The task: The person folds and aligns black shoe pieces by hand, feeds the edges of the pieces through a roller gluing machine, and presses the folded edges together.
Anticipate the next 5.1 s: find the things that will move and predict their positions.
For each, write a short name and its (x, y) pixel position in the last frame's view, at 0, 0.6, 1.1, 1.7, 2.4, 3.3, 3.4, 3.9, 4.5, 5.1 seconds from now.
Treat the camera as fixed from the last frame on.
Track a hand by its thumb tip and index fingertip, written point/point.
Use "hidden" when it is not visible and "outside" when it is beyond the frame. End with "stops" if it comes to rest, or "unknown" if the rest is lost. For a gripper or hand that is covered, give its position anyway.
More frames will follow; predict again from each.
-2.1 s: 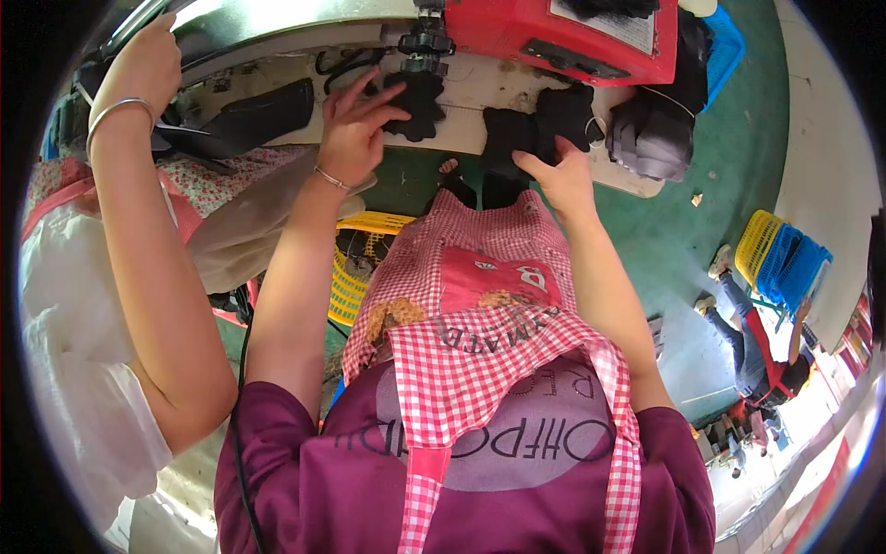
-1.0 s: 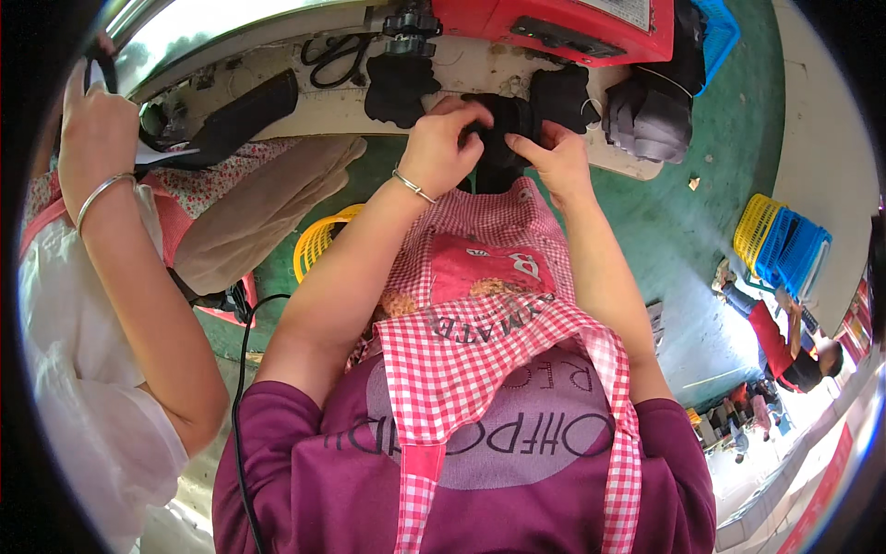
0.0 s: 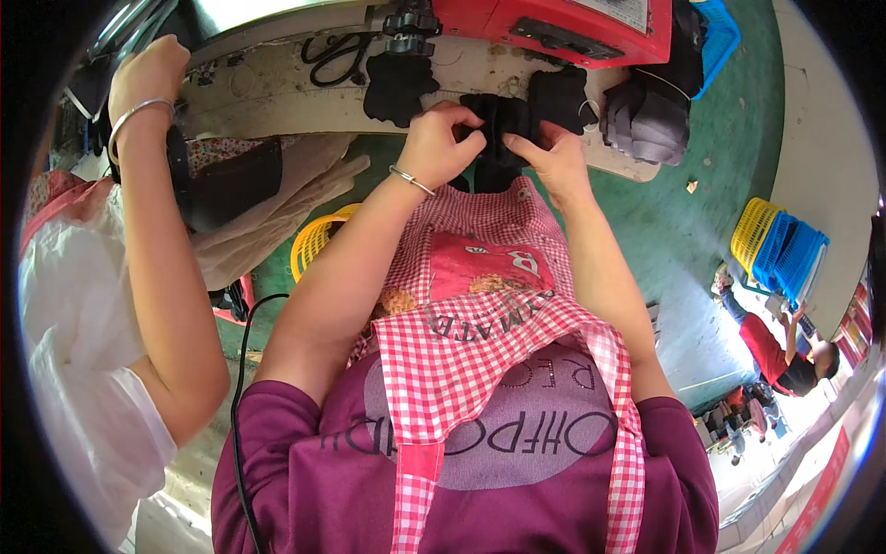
left hand: (480, 138)/(477, 123) (488, 137)/(485, 126) (487, 142)/(485, 131) (478, 135)/(475, 127) (405, 88)/(377, 61) (512, 147)/(473, 116) (509, 146)/(471, 116) (485, 139)/(461, 115) (365, 103)/(386, 92) (480, 152)/(466, 129)
right hand: (510, 137)/(516, 134) (508, 141)/(519, 132) (503, 144)/(520, 132) (509, 142)/(525, 132) (516, 142)/(538, 128) (495, 158)/(515, 135) (494, 159)/(513, 135) (491, 154)/(502, 133) (501, 144)/(511, 134) (492, 149)/(513, 134)

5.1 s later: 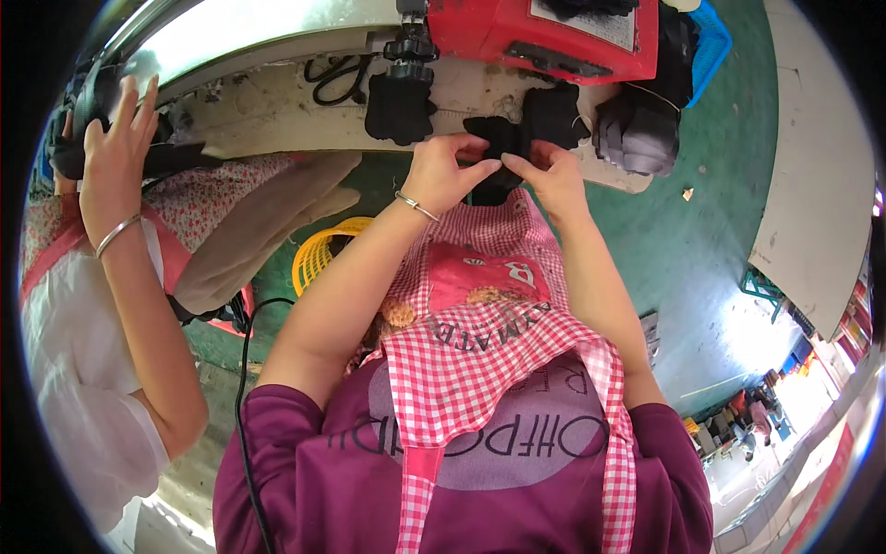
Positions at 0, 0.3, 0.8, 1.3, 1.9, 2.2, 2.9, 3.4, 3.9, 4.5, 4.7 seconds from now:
left hand: (492, 164)/(479, 143) (489, 159)/(476, 143) (489, 163)/(477, 148) (475, 154)/(469, 144) (487, 160)/(481, 146) (487, 160)/(481, 148) (472, 155)/(468, 147) (482, 152)/(467, 136) (390, 118)/(375, 84) (502, 159)/(486, 129) (495, 155)/(487, 126)

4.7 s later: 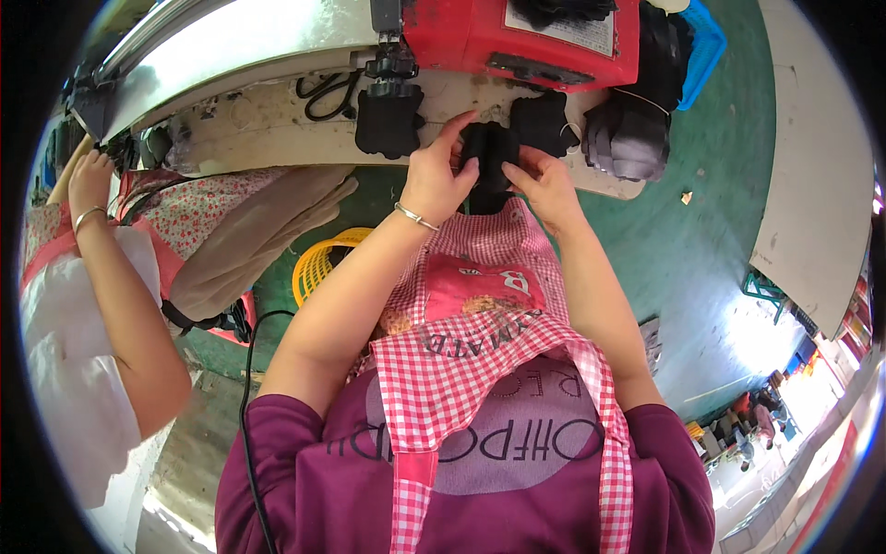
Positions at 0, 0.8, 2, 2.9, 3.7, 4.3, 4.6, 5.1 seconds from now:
stack of black shoe pieces: (489, 152) (485, 149) (491, 150) (490, 149) (512, 151) (500, 145) stops
left hand: (485, 163)/(477, 135) (483, 171)/(475, 160) (486, 159)/(464, 158) (484, 159)/(470, 155) (402, 144)/(418, 126) (495, 170)/(486, 158) (495, 172)/(481, 160) (476, 163)/(474, 150)
right hand: (503, 167)/(507, 151) (500, 168)/(503, 155) (508, 162)/(515, 149) (506, 159)/(511, 149) (522, 154)/(537, 147) (508, 163)/(514, 151) (507, 163)/(509, 151) (514, 157)/(512, 146)

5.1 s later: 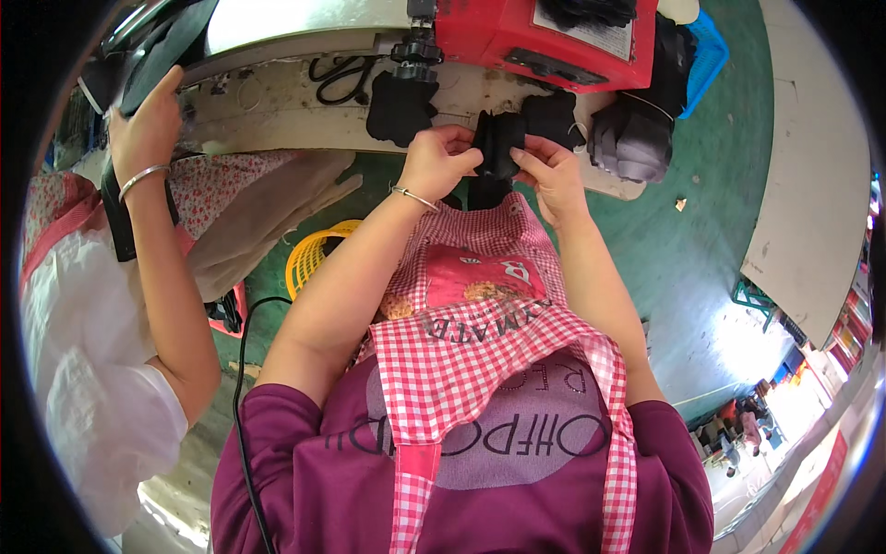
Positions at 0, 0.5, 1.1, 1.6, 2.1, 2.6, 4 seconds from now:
stack of black shoe pieces: (498, 144) (496, 142) (494, 138) (493, 140) (502, 140) (487, 153) (397, 147)
left hand: (476, 155)/(474, 142) (478, 154)/(482, 124) (487, 156)/(481, 144) (486, 160)/(482, 151) (490, 158)/(480, 142) (392, 109)/(372, 74) (444, 147)/(445, 116)
right hand: (514, 151)/(512, 140) (509, 151)/(510, 139) (502, 154)/(507, 142) (498, 161)/(505, 148) (515, 154)/(516, 137) (508, 138)/(504, 109) (560, 139)/(572, 119)

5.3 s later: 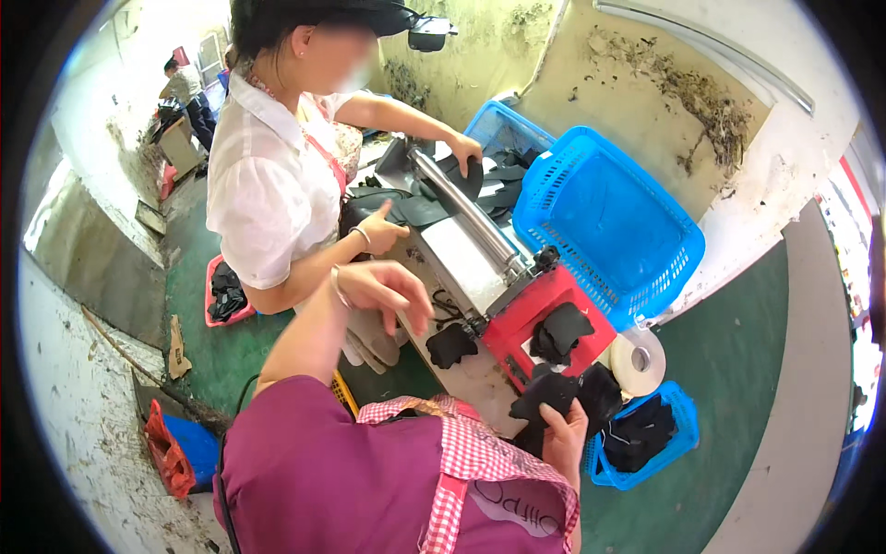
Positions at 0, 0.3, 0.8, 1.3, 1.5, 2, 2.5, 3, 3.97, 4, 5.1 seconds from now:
stack of black shoe pieces: (545, 396) (530, 391) (540, 357) (534, 349) (530, 346) (524, 361) (511, 353) (499, 352) (506, 349) (506, 349) (491, 352)
left hand: (401, 312)/(426, 317) (555, 392)/(548, 385) (519, 384)/(524, 363) (522, 383)/(523, 365) (521, 373)/(524, 362) (517, 376)/(522, 370) (498, 380)/(508, 362) (487, 376)/(498, 359) (494, 370)/(497, 367) (494, 371)/(497, 368) (478, 379)/(482, 371)
right hand: (543, 406)/(550, 385) (542, 391)/(546, 373) (530, 384)/(534, 371) (513, 385)/(533, 371) (505, 384)/(536, 367) (518, 386)/(533, 377) (509, 380)/(517, 371) (505, 379)/(513, 373) (504, 379)/(515, 370) (505, 378)/(515, 370) (493, 382)/(503, 371)

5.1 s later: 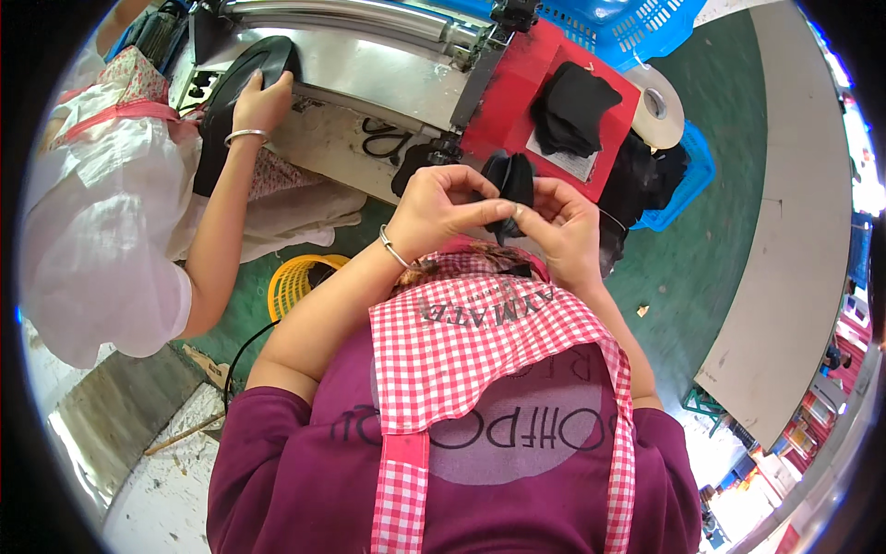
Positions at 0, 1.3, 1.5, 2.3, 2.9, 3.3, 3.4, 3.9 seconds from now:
stack of black shoe pieces: (508, 188) (505, 198) (477, 233) (455, 234) (444, 232) (468, 260) (468, 264) (516, 322)
left hand: (492, 208)/(490, 194) (478, 206)/(495, 177) (464, 227)/(473, 197) (446, 236)/(446, 212) (434, 232)/(433, 212) (459, 261)/(457, 241) (458, 267)/(453, 249) (511, 321)/(506, 316)
right hand: (516, 207)/(520, 183) (528, 241)/(517, 213) (514, 244)/(500, 220) (542, 180)/(541, 180) (541, 178)/(540, 180) (572, 19)/(588, 1) (559, 3)/outside outside

